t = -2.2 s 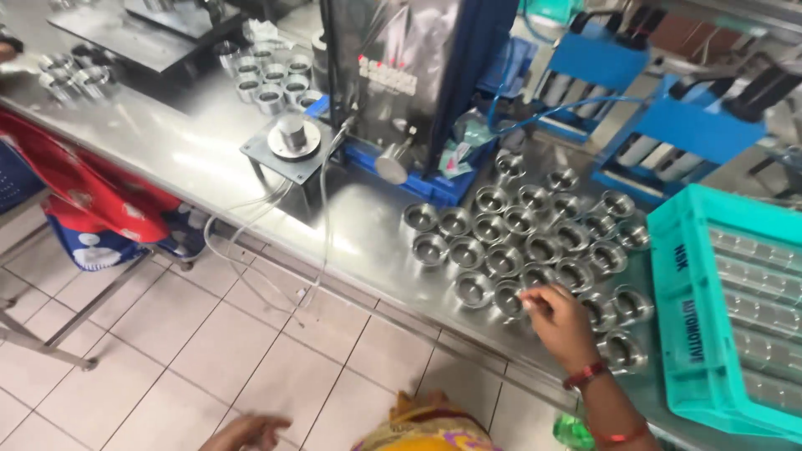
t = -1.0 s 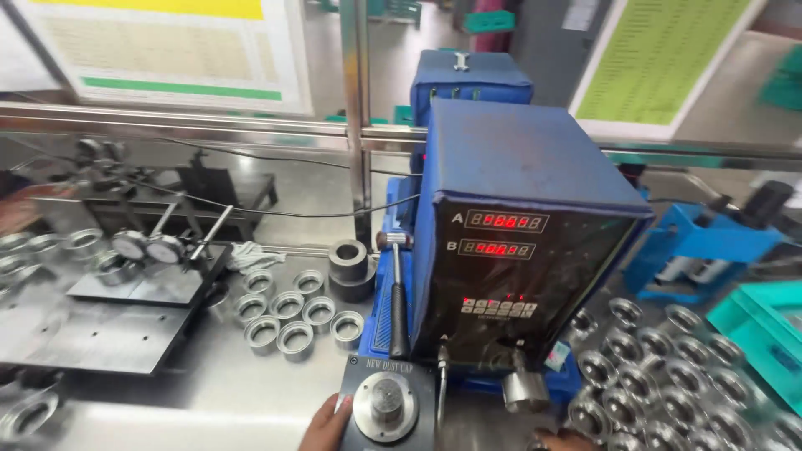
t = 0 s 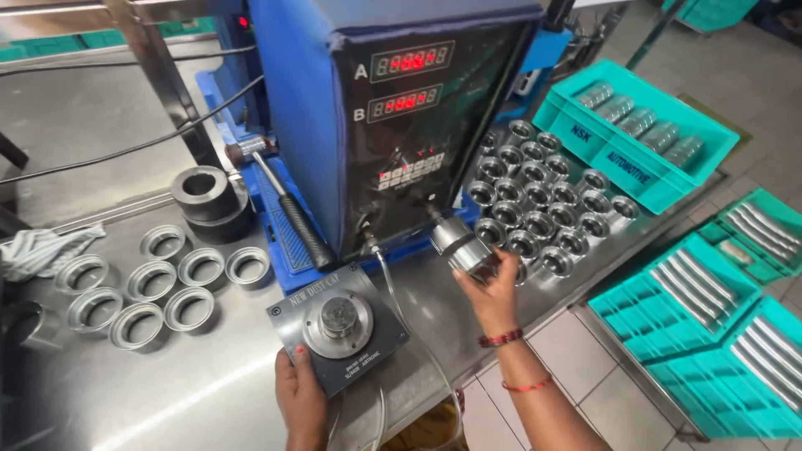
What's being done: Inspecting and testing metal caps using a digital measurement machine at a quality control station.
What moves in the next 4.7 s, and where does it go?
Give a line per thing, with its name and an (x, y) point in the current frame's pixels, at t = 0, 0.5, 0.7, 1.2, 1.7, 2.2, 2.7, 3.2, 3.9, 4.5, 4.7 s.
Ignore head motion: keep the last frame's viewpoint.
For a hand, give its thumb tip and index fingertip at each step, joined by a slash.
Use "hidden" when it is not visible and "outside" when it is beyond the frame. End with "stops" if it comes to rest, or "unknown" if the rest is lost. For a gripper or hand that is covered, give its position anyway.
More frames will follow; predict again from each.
shiny metal cap: (472, 259) (468, 250) (459, 246) (456, 248) (449, 247) (391, 306) (342, 313) (339, 322) stops
shiny metal cap: hidden hidden hidden hidden hidden (513, 276) (513, 276) (510, 299) (460, 245) (453, 250) (453, 250)
left hand: (300, 348)/(311, 340) (301, 348)/(312, 339) (297, 350)/(308, 341) (268, 360)/(247, 352) (249, 372)/(236, 361) (261, 371)/(242, 360) (313, 354)/(296, 336) (294, 337)/(266, 298) (219, 387)/(216, 372) (345, 356)/(298, 312) (366, 332)/(320, 279)
right hand: (458, 275)/(491, 248) (449, 262)/(485, 237) (456, 252)/(474, 240) (472, 246)/(474, 244) (465, 240)/(468, 231) (384, 336)/(398, 277) (345, 345)/(347, 279) (494, 307)/(520, 278) (447, 265)/(483, 241) (457, 260)/(485, 232) (473, 251)/(466, 251)

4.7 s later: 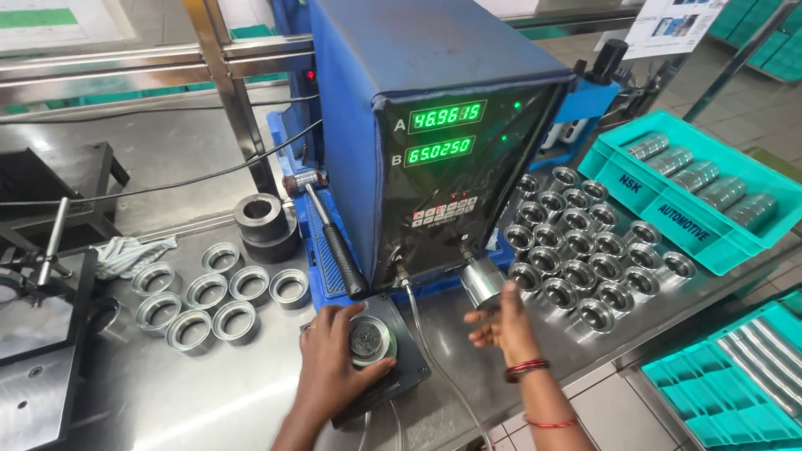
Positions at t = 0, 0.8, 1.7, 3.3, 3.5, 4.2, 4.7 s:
shiny metal cap: (367, 341) (328, 318) hidden outside stops
shiny metal cap: (485, 284) (403, 325) (357, 343) (357, 343) (363, 348) (354, 334) (250, 412)
shiny metal cap: hidden (499, 281) (517, 296) (476, 283) (476, 283) (473, 334) (349, 337)
shiny metal cap: (249, 284) (249, 284) (238, 276) (140, 379) stops
shiny metal cap: (288, 288) (288, 288) (268, 295) (163, 414) stops
shiny metal cap: (190, 331) (190, 331) (173, 338) hidden outside stops
shiny metal cap: (234, 321) (234, 321) (218, 313) (94, 439) stops
left hand: (389, 356)/(352, 301) (365, 345)/(322, 274) (272, 322)/(251, 298) (358, 372)/(317, 326) (394, 372)/(345, 305) (382, 358)/(356, 285) (280, 416)/(241, 375)
right hand: (504, 289)/(498, 289) (391, 358)/(403, 298) (507, 304)/(518, 279) (477, 290)/(516, 262) (491, 282)/(493, 281) (484, 329)/(472, 307) (345, 367)/(351, 305)

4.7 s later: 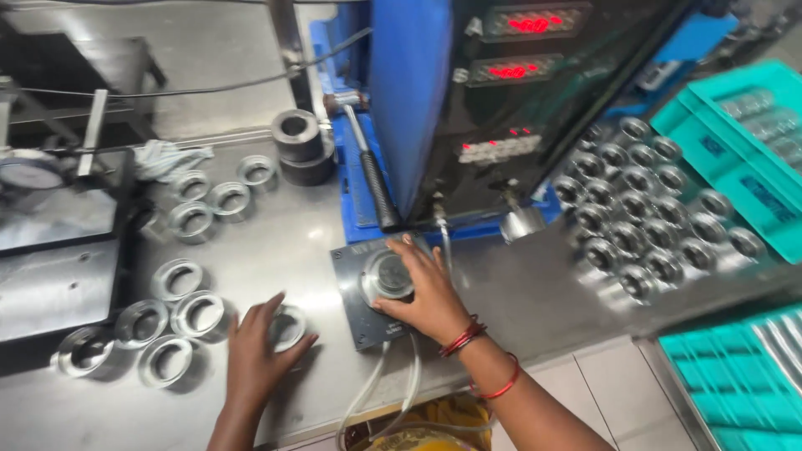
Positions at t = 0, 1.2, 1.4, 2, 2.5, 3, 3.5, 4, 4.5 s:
shiny metal cap: (286, 330) (255, 344) (255, 344) (255, 344) (255, 344) (255, 344) (255, 344) hidden hidden
shiny metal cap: (391, 276) (413, 277) (413, 277) (413, 277) (413, 277) (397, 289) (228, 355) hidden hidden
shiny metal cap: (598, 257) (537, 247) (541, 247) (535, 240) (535, 240) (512, 303) (391, 280) (402, 279) (402, 279)
shiny metal cap: hidden (651, 291) (651, 291) (651, 291) (651, 291) (651, 291) (651, 291) (641, 290) (608, 290)
left hand: (312, 338)/(279, 294) (302, 282)/(291, 258) (290, 288)/(283, 271) (334, 284)/(326, 259) (357, 279)/(343, 232) (411, 305)/(365, 227) (262, 353)/(207, 322) (218, 331)/(221, 305) (282, 320)/(292, 299)
right hand: (381, 304)/(395, 244) (507, 257)/(558, 240) (511, 254)/(563, 242) (565, 238)/(545, 248) (574, 246)/(541, 255) (522, 302)/(508, 280) (377, 309)/(383, 246) (600, 289)/(675, 290) (586, 289)/(609, 293)

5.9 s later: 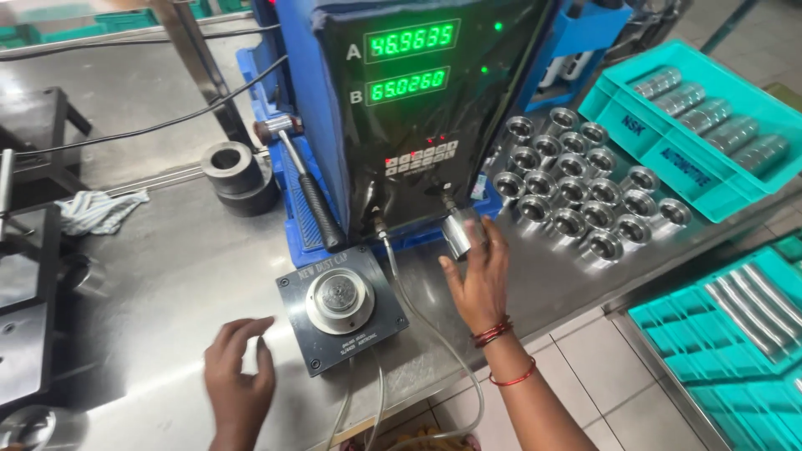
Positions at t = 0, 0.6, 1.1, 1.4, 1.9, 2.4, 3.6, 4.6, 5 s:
shiny metal cap: (338, 296) (338, 296) (320, 289) (202, 333) (125, 371) outside stops
shiny metal cap: (461, 234) (467, 236) (426, 284) (340, 295) (338, 295) (338, 295) (338, 295) (326, 294) (228, 340)
shiny metal cap: hidden hidden (510, 223) (510, 223) (535, 223) (493, 288) (459, 234) (428, 291) (335, 293)
left hand: (263, 343)/(266, 324) (266, 302)/(256, 266) (350, 309)/(316, 241) (255, 332)/(201, 295) (187, 383)/(172, 356) (191, 308)/(149, 290) (166, 359)/(141, 352) (345, 316)/(303, 245) (263, 343)/(210, 303)
right hand: (463, 248)/(500, 221) (476, 232)/(471, 233) (410, 317)/(408, 256) (321, 328)/(320, 266) (524, 243)/(538, 216) (480, 296)/(508, 268) (479, 241)/(464, 244) (422, 306)/(422, 266) (323, 323)/(324, 259)

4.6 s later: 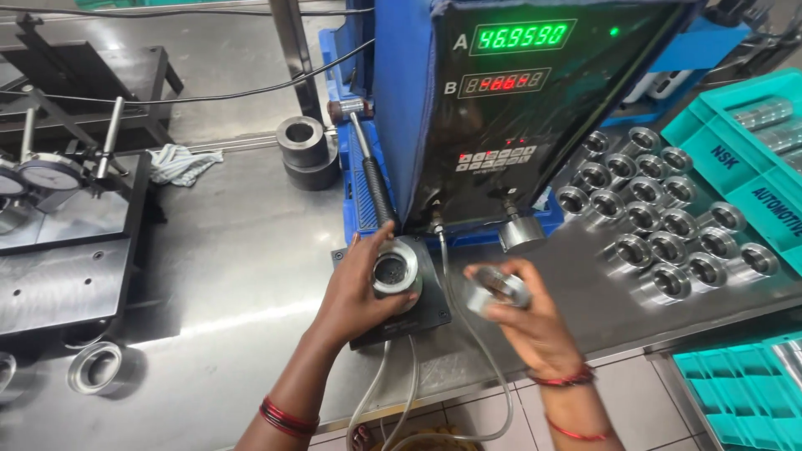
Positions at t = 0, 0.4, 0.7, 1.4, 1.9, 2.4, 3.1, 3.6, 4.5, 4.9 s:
shiny metal cap: (393, 271) (297, 292) (263, 329) (195, 316) stops
shiny metal cap: (497, 291) (403, 272) (405, 272) (405, 272) (405, 272) (408, 282) (411, 282) (304, 287) hidden hidden
shiny metal cap: (630, 252) (630, 252) (630, 252) (576, 278) (562, 239) (542, 248) (532, 309) (403, 273) stops
shiny metal cap: (668, 282) (668, 282) (668, 282) (668, 282) (668, 282) (668, 282) (668, 282) (668, 282) (703, 308) (600, 295)
left hand: (412, 296)/(387, 219) (327, 304)/(288, 256) (286, 339)/(261, 299) (305, 295)/(305, 269) (301, 293)/(302, 271) (419, 306)/(391, 243) (423, 310)/(418, 235) (335, 301)/(304, 253) (300, 300)/(300, 285) (287, 307)/(282, 289)
right hand: (493, 305)/(497, 264) (388, 298)/(402, 237) (533, 272)/(548, 262) (547, 285)/(577, 267) (527, 250)/(578, 240) (549, 259)/(582, 250) (538, 306)/(533, 283) (384, 298)/(399, 242) (662, 308)/(717, 306) (577, 300)/(617, 284)

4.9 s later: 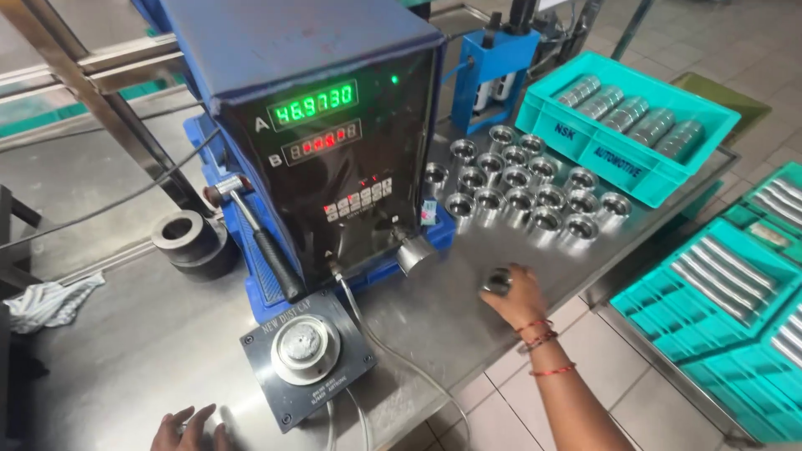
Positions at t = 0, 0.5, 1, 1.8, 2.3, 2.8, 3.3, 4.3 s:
shiny metal cap: (303, 345) (303, 345) (303, 345) (292, 340) (224, 427) (199, 441) outside outside
shiny metal cap: (499, 281) (429, 265) (417, 267) (378, 322) (301, 350) (308, 346) stops
shiny metal cap: hidden hidden (527, 232) (527, 232) (527, 232) (540, 258) (438, 283) (431, 259)
left hand: (219, 424)/(207, 408) outside (287, 391)/(256, 356) (319, 357)/(274, 300) (252, 426)/(203, 400) (222, 401)/(204, 398) (221, 403)/(222, 385) (230, 395)/(240, 376)
right hand: (483, 293)/(508, 265) (412, 284)/(449, 256) (415, 285)/(443, 248) (371, 350)/(371, 297) (311, 374)/(313, 311) (532, 270)/(545, 249) (422, 299)/(457, 265) (426, 275)/(447, 252)

